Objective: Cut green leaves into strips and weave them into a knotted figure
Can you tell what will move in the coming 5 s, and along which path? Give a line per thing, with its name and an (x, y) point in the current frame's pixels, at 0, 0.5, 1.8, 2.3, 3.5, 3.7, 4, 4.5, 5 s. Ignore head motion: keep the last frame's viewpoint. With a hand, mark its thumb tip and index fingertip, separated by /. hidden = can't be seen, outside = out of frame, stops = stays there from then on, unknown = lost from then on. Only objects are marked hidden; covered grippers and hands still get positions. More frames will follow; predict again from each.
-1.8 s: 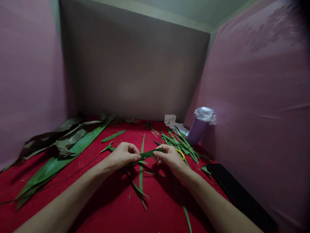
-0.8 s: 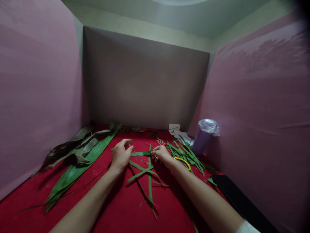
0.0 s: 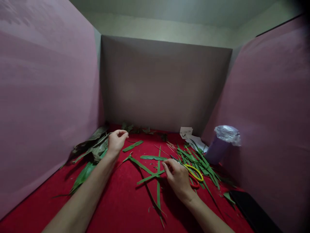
knotted leaf figure with long tails: (141, 166) (141, 166) (157, 166) (157, 171) (156, 173) (156, 173) (156, 173) (158, 177) (158, 179)
left hand: (129, 134)/(129, 134) (130, 158)/(127, 157) (159, 168)/(158, 169) (158, 168)/(157, 170) (156, 167)/(155, 170) (156, 167)/(155, 170) (157, 167)/(156, 169) (156, 166)/(155, 170) (157, 169)/(155, 172)
right hand: (165, 163)/(163, 166) (160, 170)/(158, 173) (160, 169)/(159, 176) (160, 171)/(160, 179) (160, 171)/(161, 178) (160, 172)/(161, 178) (161, 172)/(161, 178) (159, 171)/(157, 175) (157, 173)/(155, 176)

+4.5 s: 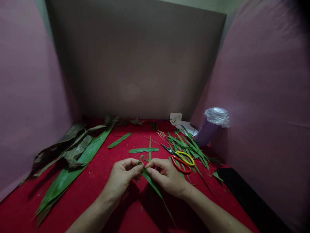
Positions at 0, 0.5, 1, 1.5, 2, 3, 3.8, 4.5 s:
knotted leaf figure with long tails: (148, 177) (149, 179) (149, 180) (149, 178) (143, 168) (145, 169) (147, 171) (150, 175)
left hand: (145, 164)/(144, 168) (146, 168)/(144, 171) (146, 167)/(145, 170) (144, 166)/(144, 168) (144, 166)/(144, 167) (149, 170)/(147, 169) (146, 167)/(144, 168) (146, 170)/(146, 172)
right hand: (149, 169)/(147, 174) (147, 172)/(145, 175) (148, 171)/(150, 177) (149, 169)/(149, 165) (147, 170)/(147, 171) (150, 170)/(151, 174) stops

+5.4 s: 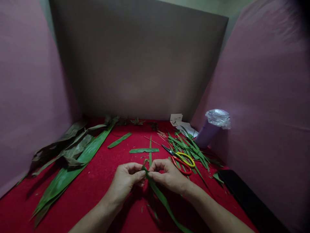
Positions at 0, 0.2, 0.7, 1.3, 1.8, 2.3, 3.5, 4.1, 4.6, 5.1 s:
wide short green leaf strip: (120, 140) (120, 140) (120, 140) (120, 140) (120, 140) (120, 140) hidden (154, 166) (151, 169) (152, 168)
knotted leaf figure with long tails: (150, 181) (150, 180) (145, 171) (145, 169) (145, 171) (148, 178) (158, 181) stops
left hand: (150, 172)/(147, 171) (149, 172)/(146, 172) (148, 171)/(146, 173) (148, 169)/(145, 172) (146, 167)/(142, 172) (139, 167)/(137, 171) unknown
right hand: (149, 174)/(152, 177) (148, 174)/(151, 177) (147, 171)/(148, 176) (148, 171)/(149, 176) (147, 173)/(146, 173) (158, 156)/(157, 162) (158, 153)/(159, 160) (156, 154)/(159, 162) (157, 154)/(157, 165) (158, 155)/(159, 166)

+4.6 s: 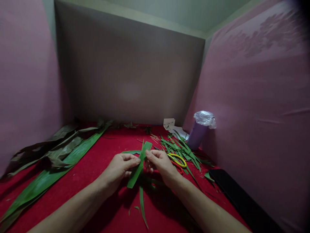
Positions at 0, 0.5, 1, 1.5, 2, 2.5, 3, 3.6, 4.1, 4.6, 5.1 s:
left hand: (142, 160)/(142, 164) (142, 160)/(142, 164) (142, 159)/(142, 163) (141, 157)/(140, 163) (142, 158)/(143, 163) (142, 158)/(143, 163) (142, 158)/(143, 163) (142, 160)/(140, 164) (140, 157)/(138, 162) (139, 156)/(137, 160) (137, 154)/(134, 157)
right hand: (146, 151)/(147, 163) (147, 152)/(148, 163) (148, 149)/(146, 162) (146, 152)/(145, 163) (143, 156)/(147, 162) (145, 155)/(147, 163) (145, 155)/(148, 162) (142, 157)/(145, 166) (137, 163)/(140, 168) (139, 168)/(142, 171) (160, 147)/(160, 151)

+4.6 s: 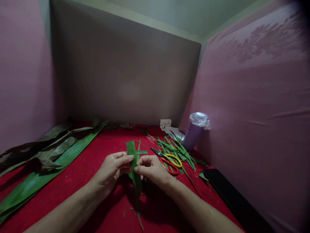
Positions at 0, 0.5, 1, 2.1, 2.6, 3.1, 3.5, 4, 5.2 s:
scissors with red and yellow handles: (166, 160) (166, 160) (165, 160) (145, 174) (141, 176) stops
left hand: (135, 156)/(134, 161) (133, 154)/(130, 158) (133, 155)/(132, 159) (131, 153)/(128, 155) (131, 155)/(129, 158) (131, 156)/(129, 158) (131, 156)/(129, 159) (131, 156)/(128, 160) (134, 157)/(131, 161)
right hand: (135, 169)/(138, 172) (156, 147)/(156, 152) (166, 164)/(166, 158) (140, 179)/(144, 172) (140, 179)/(141, 172) (142, 178)/(141, 172) (142, 178)/(140, 172) (137, 179)/(140, 176) (141, 179)/(140, 176)

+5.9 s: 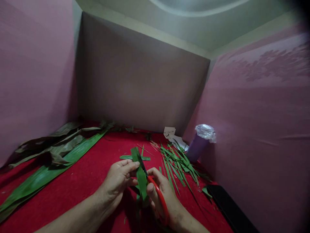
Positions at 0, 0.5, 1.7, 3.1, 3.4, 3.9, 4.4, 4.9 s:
wide short green leaf strip: (140, 172) (141, 174) (143, 181) (139, 173) (143, 177) (146, 177) (153, 170) (150, 178)
scissors with red and yellow handles: (153, 183) (153, 182) (153, 183) (166, 168) (175, 170) stops
left hand: (141, 162)/(137, 166) (142, 164)/(138, 168) (143, 166)/(140, 172) (140, 162)/(138, 165) (144, 165)/(142, 168) (146, 167)/(146, 173) (144, 165)/(146, 165) (148, 168)/(149, 177)
right hand: (149, 185)/(144, 182) (146, 184)/(146, 183) (150, 183)/(145, 179) (171, 169)/(168, 170) (157, 165)/(151, 175) (146, 176)/(149, 183) (156, 170)/(155, 176) (160, 172)/(154, 171)

